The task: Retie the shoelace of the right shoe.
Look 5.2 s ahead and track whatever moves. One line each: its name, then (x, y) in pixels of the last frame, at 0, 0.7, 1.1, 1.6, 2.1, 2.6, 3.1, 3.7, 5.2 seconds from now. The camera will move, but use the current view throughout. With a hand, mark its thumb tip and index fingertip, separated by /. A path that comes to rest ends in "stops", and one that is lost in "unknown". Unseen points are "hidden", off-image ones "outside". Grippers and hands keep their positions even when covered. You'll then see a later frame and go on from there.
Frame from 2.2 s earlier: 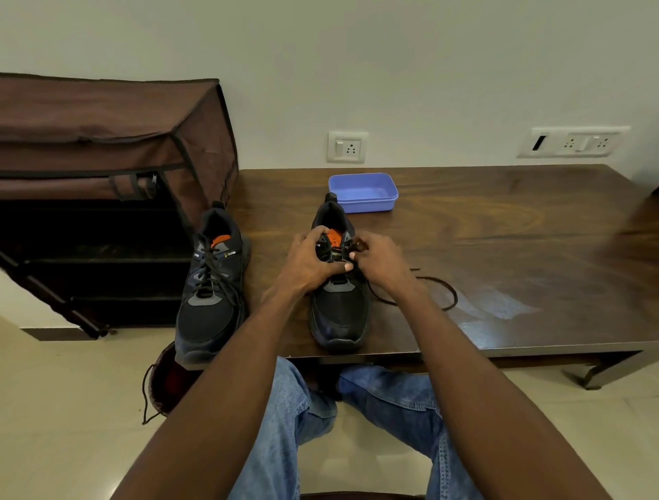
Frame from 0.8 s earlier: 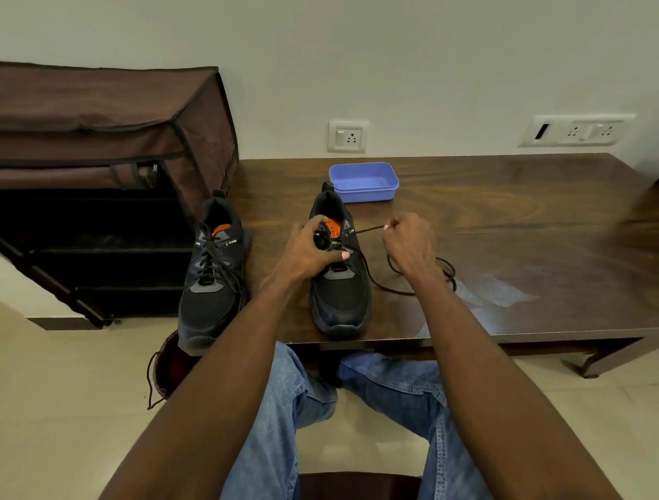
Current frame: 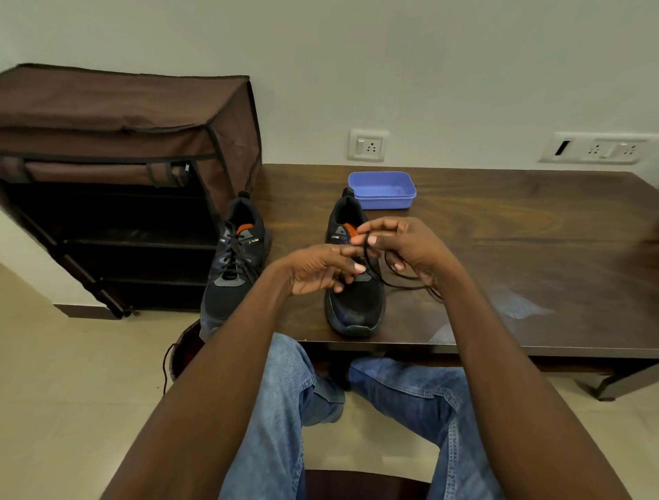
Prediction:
black shoelace: (373, 263) (383, 247) (382, 246) (384, 241) (360, 253) (381, 255) (377, 243) (357, 258) (351, 258)
left hand: (360, 272)/(374, 261) (345, 236)/(339, 238) (344, 232)/(346, 232) (335, 225)/(340, 233) (349, 232)/(342, 236) (365, 251)/(364, 238) (346, 235)/(348, 233) (341, 222)/(342, 237) (339, 244)/(343, 240)
right hand: (372, 239)/(360, 234) (401, 243)/(400, 245) (399, 239)/(395, 241) (422, 240)/(420, 241) (363, 242)/(357, 241) (376, 238)/(371, 243) (403, 241)/(396, 244) (362, 231)/(355, 230) (357, 240)/(350, 241)

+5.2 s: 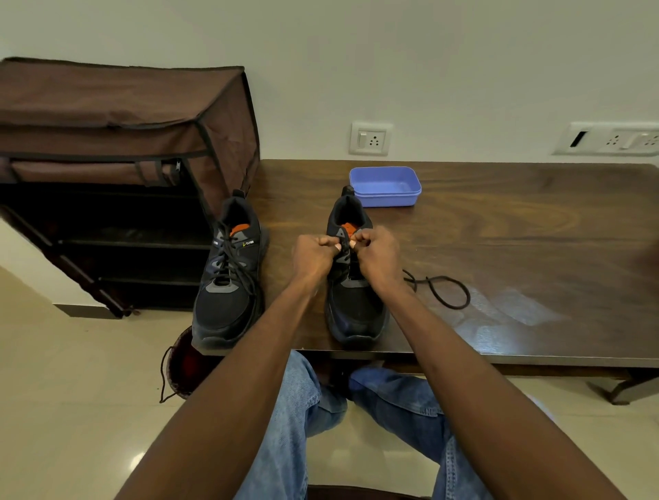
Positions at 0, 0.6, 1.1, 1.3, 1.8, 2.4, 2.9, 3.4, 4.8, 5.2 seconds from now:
left hand: (338, 247)/(343, 242) (341, 246)/(344, 242) (337, 238)/(342, 241) (293, 224)/(294, 219) (341, 247)/(343, 250) (333, 238)/(333, 232) (325, 241)/(326, 247) (308, 234)/(308, 233) (328, 240)/(334, 239) (338, 235)/(337, 242)
right hand: (357, 242)/(350, 244) (355, 248)/(349, 239) (363, 235)/(354, 222) (363, 228)/(357, 223) (369, 236)/(359, 226) (363, 231)/(361, 229) (357, 241)/(363, 225) (378, 245)/(368, 237) (388, 232)/(380, 240) (346, 243)/(339, 231)

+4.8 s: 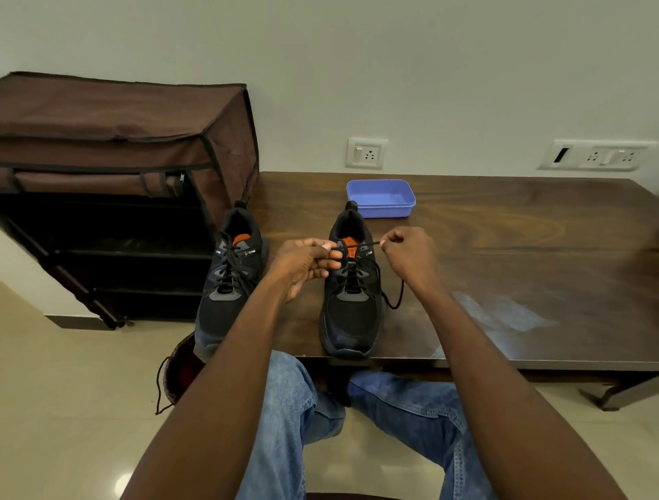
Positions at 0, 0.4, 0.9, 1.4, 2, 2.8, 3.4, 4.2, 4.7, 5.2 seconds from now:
black shoelace: (355, 263) (351, 272) (349, 273) (346, 273) (348, 273) (331, 252) (331, 251) (332, 259) (343, 271) (348, 279)
left hand: (329, 249)/(335, 248) (338, 244)/(337, 250) (327, 243)/(333, 248) (335, 250)/(339, 248) (337, 254)/(340, 247) (226, 234)/(224, 228) (262, 221)/(262, 215) (301, 241)/(306, 242) (333, 275)/(323, 285) (345, 275)/(343, 286)
right hand: (387, 241)/(378, 248) (346, 251)/(340, 240) (362, 240)/(354, 237) (356, 243)/(347, 244) (349, 244)/(342, 243) (364, 231)/(359, 246) (363, 232)/(356, 245) (357, 237)/(356, 249) (366, 248)/(369, 258) (352, 259)/(350, 260)

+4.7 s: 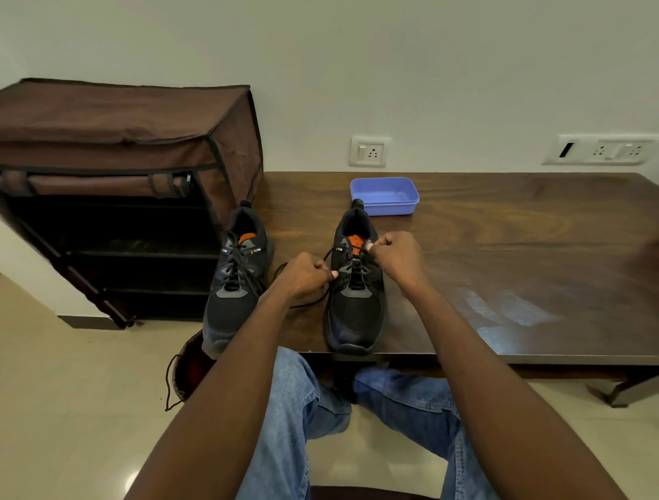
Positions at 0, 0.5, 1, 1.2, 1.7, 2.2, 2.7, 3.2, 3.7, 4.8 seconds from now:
black shoelace: (347, 268) (352, 275) (354, 266) (354, 261) (356, 266) (357, 265) (355, 267) (357, 268) (358, 271) (360, 279)
left hand: (337, 272)/(327, 282) (349, 272)/(347, 283) (330, 232)/(330, 236) (302, 251)/(305, 250) (348, 247)/(355, 242) (358, 243)/(364, 240) (325, 210)/(329, 209) (350, 235)/(351, 232) (351, 238)/(349, 232) (370, 270)/(366, 255)
right hand: (369, 245)/(372, 255) (355, 255)/(353, 257) (418, 214)/(411, 210) (417, 234)/(410, 229) (378, 240)/(375, 239) (372, 242)/(379, 235) (366, 244)/(367, 249) (385, 252)/(379, 253) (373, 253)/(376, 254) (371, 256)/(368, 255)

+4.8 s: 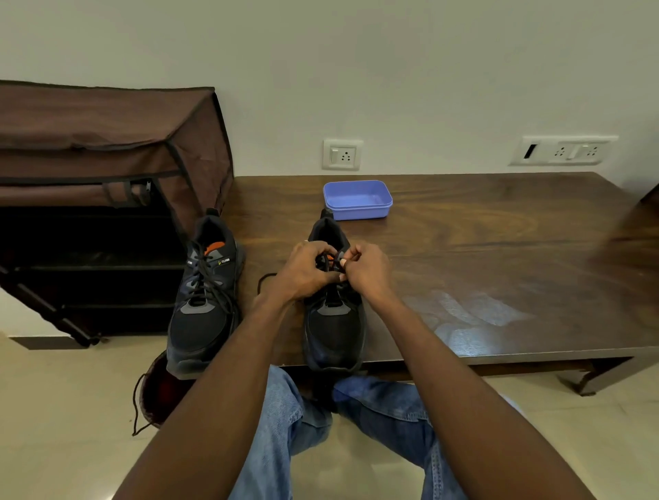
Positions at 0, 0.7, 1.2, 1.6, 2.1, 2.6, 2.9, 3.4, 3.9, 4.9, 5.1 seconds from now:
black shoelace: (335, 287) (345, 278) (355, 258) (333, 279) (332, 276) (338, 273) (337, 271) (337, 255) (332, 269) (332, 255) (333, 268)
left hand: (344, 277)/(339, 262) (345, 274)/(330, 253) (344, 273)/(326, 248) (316, 259)/(312, 272) (298, 254)/(297, 269) (330, 260)/(341, 257) (330, 249)/(340, 242) (317, 250)/(318, 248) (326, 253)/(329, 266) (241, 252)/(243, 245) (254, 247)/(239, 220)
right hand: (345, 262)/(341, 262) (355, 265)/(359, 259) (421, 250)/(426, 252) (347, 263)/(346, 269) (358, 263)/(353, 271) (350, 240)/(339, 249) (342, 244)/(339, 253) (371, 228)/(379, 201) (346, 246)/(338, 243) (441, 239)/(442, 241) (420, 243)/(427, 243)

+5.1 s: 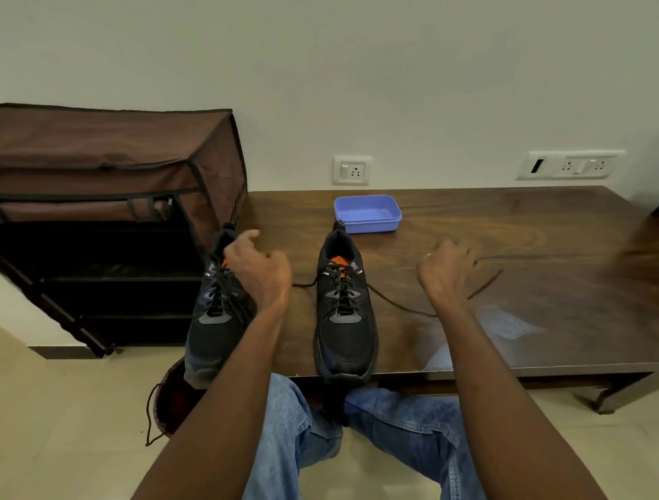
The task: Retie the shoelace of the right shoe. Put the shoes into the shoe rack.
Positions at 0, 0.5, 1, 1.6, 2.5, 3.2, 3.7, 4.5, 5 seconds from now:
left hand: (269, 260)/(256, 234) (328, 266)/(330, 273) (325, 240)/(330, 255) (344, 253)/(346, 241) (340, 248)/(342, 250) (343, 247)/(337, 273) (336, 254)/(341, 264) (314, 255)/(312, 248) (245, 278)/(212, 261)
right hand: (430, 257)/(437, 256) (367, 272)/(363, 281) (364, 237)/(356, 256) (355, 252)/(344, 239) (345, 261)/(352, 259) (355, 261)/(352, 259) (347, 266)/(352, 280) (399, 320)/(403, 322) (330, 285)/(344, 257)

